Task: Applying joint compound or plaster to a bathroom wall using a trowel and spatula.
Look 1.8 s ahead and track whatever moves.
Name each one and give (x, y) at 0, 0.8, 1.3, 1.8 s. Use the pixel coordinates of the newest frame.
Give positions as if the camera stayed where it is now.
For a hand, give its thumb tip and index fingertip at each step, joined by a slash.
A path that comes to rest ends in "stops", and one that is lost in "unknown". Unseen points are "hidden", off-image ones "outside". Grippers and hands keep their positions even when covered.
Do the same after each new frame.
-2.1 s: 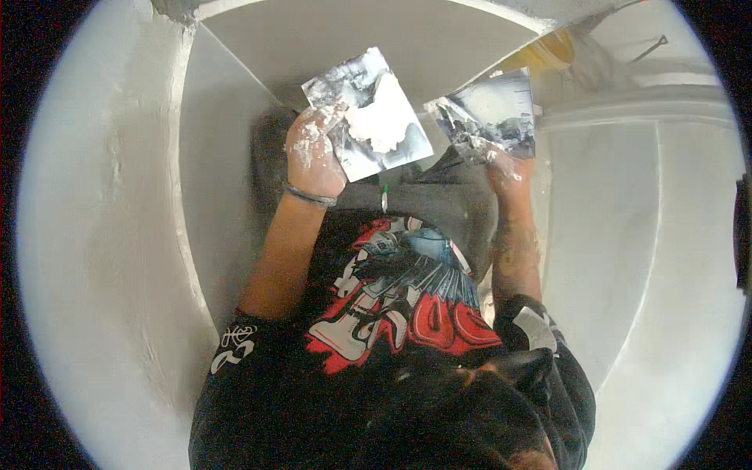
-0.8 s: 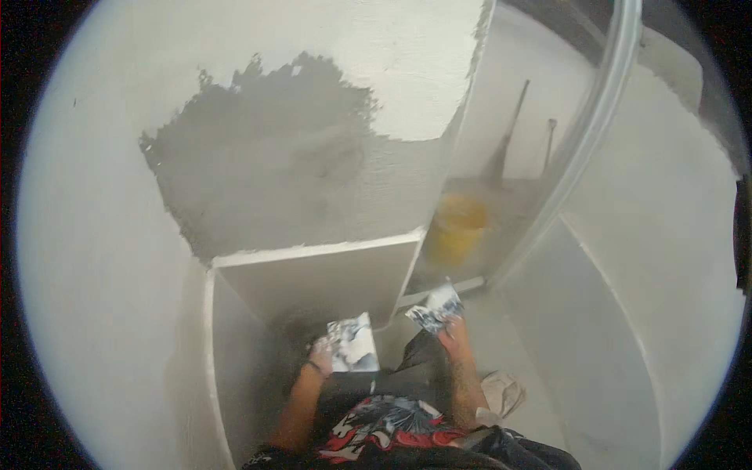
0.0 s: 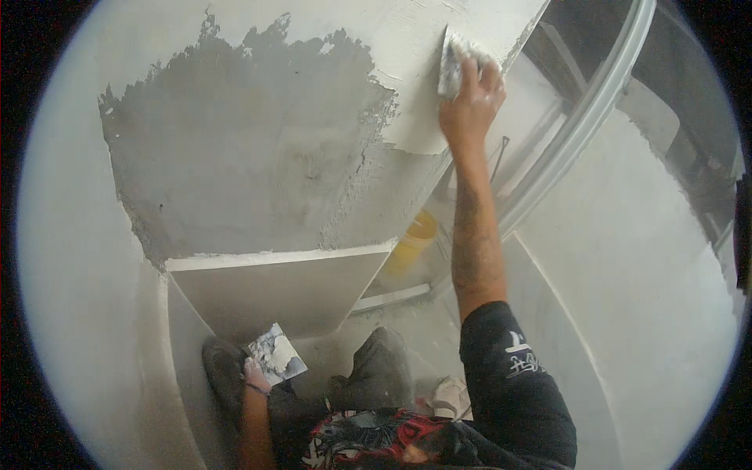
rectangular steel plaster scraper: (275, 356) (272, 357) (277, 358) (294, 360)
wide steel plastering spatula: (462, 63) (490, 70) (400, 226) (467, 91)
left hand: (253, 355)/(264, 345) (249, 355)/(262, 346) (258, 353)/(270, 343) (297, 370)/(284, 346)
right hand: (457, 90)/(456, 54) (481, 95)/(488, 57) (390, 242)/(390, 216) (458, 112)/(472, 79)

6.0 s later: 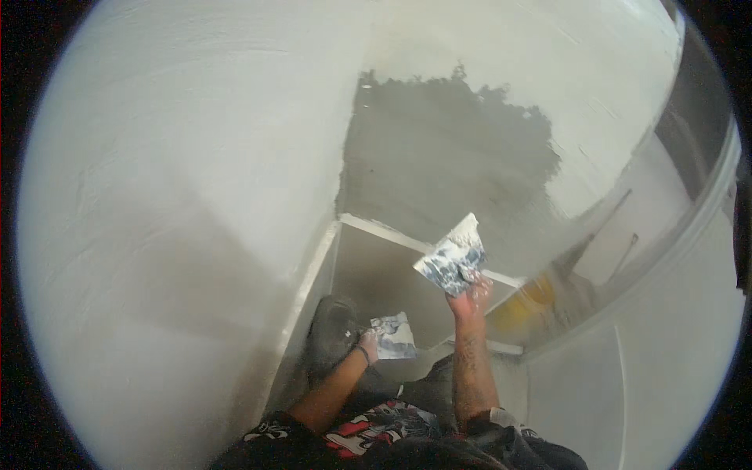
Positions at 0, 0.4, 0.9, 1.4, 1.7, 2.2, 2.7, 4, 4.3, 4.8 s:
rectangular steel plaster scraper: (391, 336) (392, 340) (392, 344) (390, 348) (390, 347) (396, 351) (388, 351) (389, 347) (391, 350) (372, 353)
wide steel plastering spatula: (454, 257) (460, 254) (434, 72) (378, 63) (376, 73) (385, 70) (403, 70) (392, 83) (384, 81) (358, 62)
left hand: (383, 334)/(390, 328) (393, 334)/(402, 329) (386, 332)/(398, 327) (387, 343)/(398, 338) (384, 335)/(398, 333) (388, 340)/(401, 337) (382, 345)/(393, 340) (386, 337)/(395, 331) (385, 341)/(394, 335) (372, 350)/(380, 345)
right hand: (447, 277)/(452, 267) (476, 268)/(471, 255) (451, 98)/(415, 84) (389, 90)/(373, 88) (387, 91)/(372, 90) (390, 90)/(379, 94) (408, 93)/(392, 95) (398, 110)/(385, 114) (391, 104)/(377, 108) (382, 97)/(365, 100)

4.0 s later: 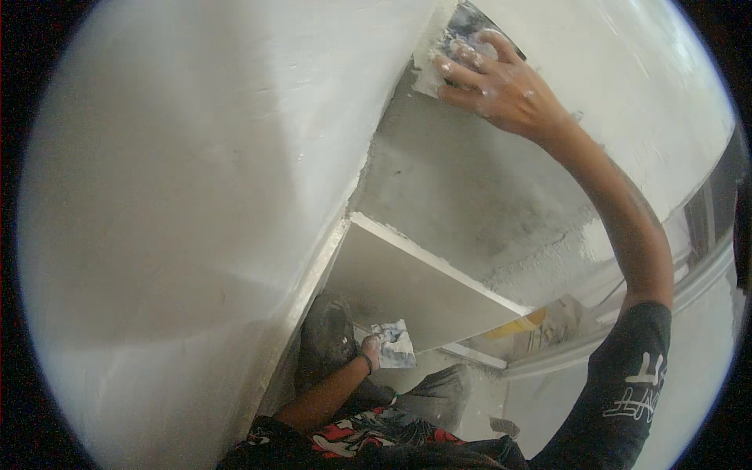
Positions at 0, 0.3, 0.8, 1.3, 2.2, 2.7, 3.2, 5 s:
rectangular steel plaster scraper: (391, 344) (392, 345) (367, 341) (390, 343) (394, 344) (392, 344) (400, 345) (388, 344)
wide steel plastering spatula: (464, 55) (454, 51) (425, 16) (545, 104) (459, 58) (526, 104) (478, 80) (579, 141)
left hand: (389, 334)/(398, 326) (386, 336)/(395, 330) (368, 339)/(376, 333) (382, 334)/(389, 332) (389, 332)/(401, 325) (388, 343)/(395, 336) (398, 336)/(407, 330) (381, 332)/(393, 329)
right hand: (465, 93)/(446, 93) (458, 82)/(437, 83) (449, 71)/(425, 70) (546, 141)/(528, 133) (457, 91)/(437, 86) (528, 138)/(509, 134) (476, 113)/(455, 109) (578, 166)/(558, 154)

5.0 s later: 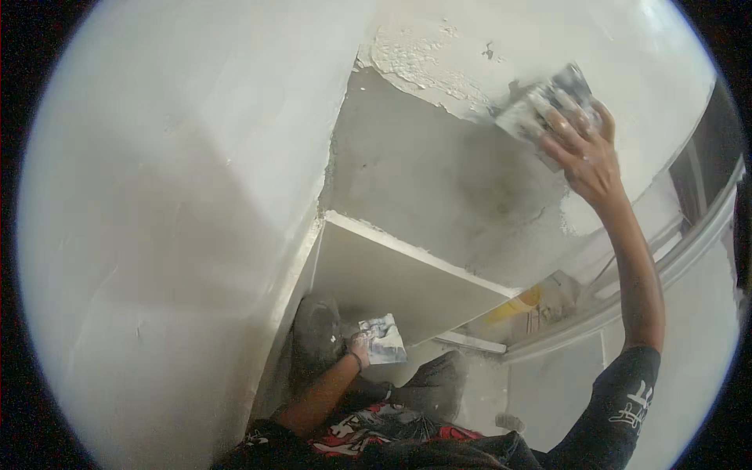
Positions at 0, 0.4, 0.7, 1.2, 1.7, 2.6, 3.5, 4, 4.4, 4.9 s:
wide steel plastering spatula: (550, 113) (400, 43) (392, 40) (507, 91) (479, 88) (482, 72) (426, 17) (554, 98) (480, 94) (486, 95)
left hand: (373, 328)/(386, 324) (378, 330)/(389, 327) (379, 328)/(393, 323) (379, 339)/(386, 332) (378, 335)/(388, 330) (376, 330)/(384, 327) (377, 334)/(387, 329) (382, 355)/(384, 336) (383, 345)/(389, 338) (380, 349)/(386, 336)
right hand: (552, 140)/(529, 129) (405, 73)/(385, 72) (401, 67)/(384, 68) (507, 126)/(485, 117) (487, 126)/(466, 119) (483, 110)/(463, 107) (430, 49)/(411, 46) (557, 126)/(534, 118) (491, 125)/(464, 118) (487, 127)/(467, 120)

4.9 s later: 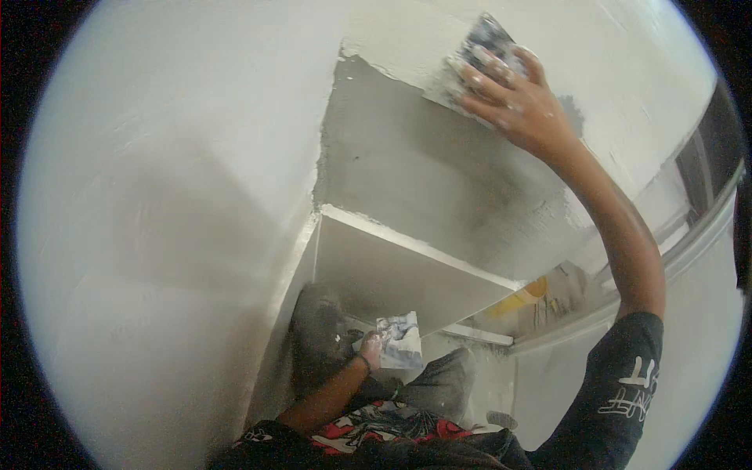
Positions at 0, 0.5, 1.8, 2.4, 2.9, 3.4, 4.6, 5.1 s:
rectangular steel plaster scraper: (398, 341) (428, 300) (431, 319) (399, 304) (388, 355) (409, 344) stops
wide steel plastering spatula: (482, 70) (537, 304) (453, 331) (442, 333) (634, 151) outside outside (584, 60)
left hand: (388, 345)/(394, 332) (428, 316)/(426, 297) (433, 302)/(434, 309) (402, 304)/(407, 305) (405, 359)/(409, 343) (400, 345)/(405, 334) (412, 346)/(420, 336) (395, 356)/(400, 342)
right hand: (486, 104)/(464, 97) (526, 339)/(535, 321) (470, 347)/(457, 327) (454, 333)/(441, 314) (640, 181)/(648, 157) (542, 13)/(520, 5) (498, 17)/(471, 14) (588, 89)/(571, 85)

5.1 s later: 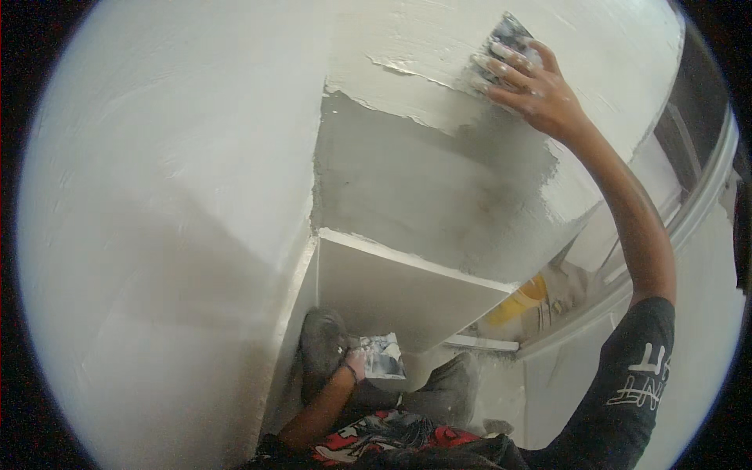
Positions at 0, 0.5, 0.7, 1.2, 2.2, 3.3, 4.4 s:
wide steel plastering spatula: (504, 62) (421, 41) (383, 30) (544, 103) (436, 40) (383, 37) (370, 47)
right hand: (512, 91)/(492, 91) (437, 67)/(413, 62) (382, 58)/(368, 56) (548, 127)/(527, 123) (446, 61)/(420, 65) (392, 68)/(372, 66) (379, 77)/(364, 76)

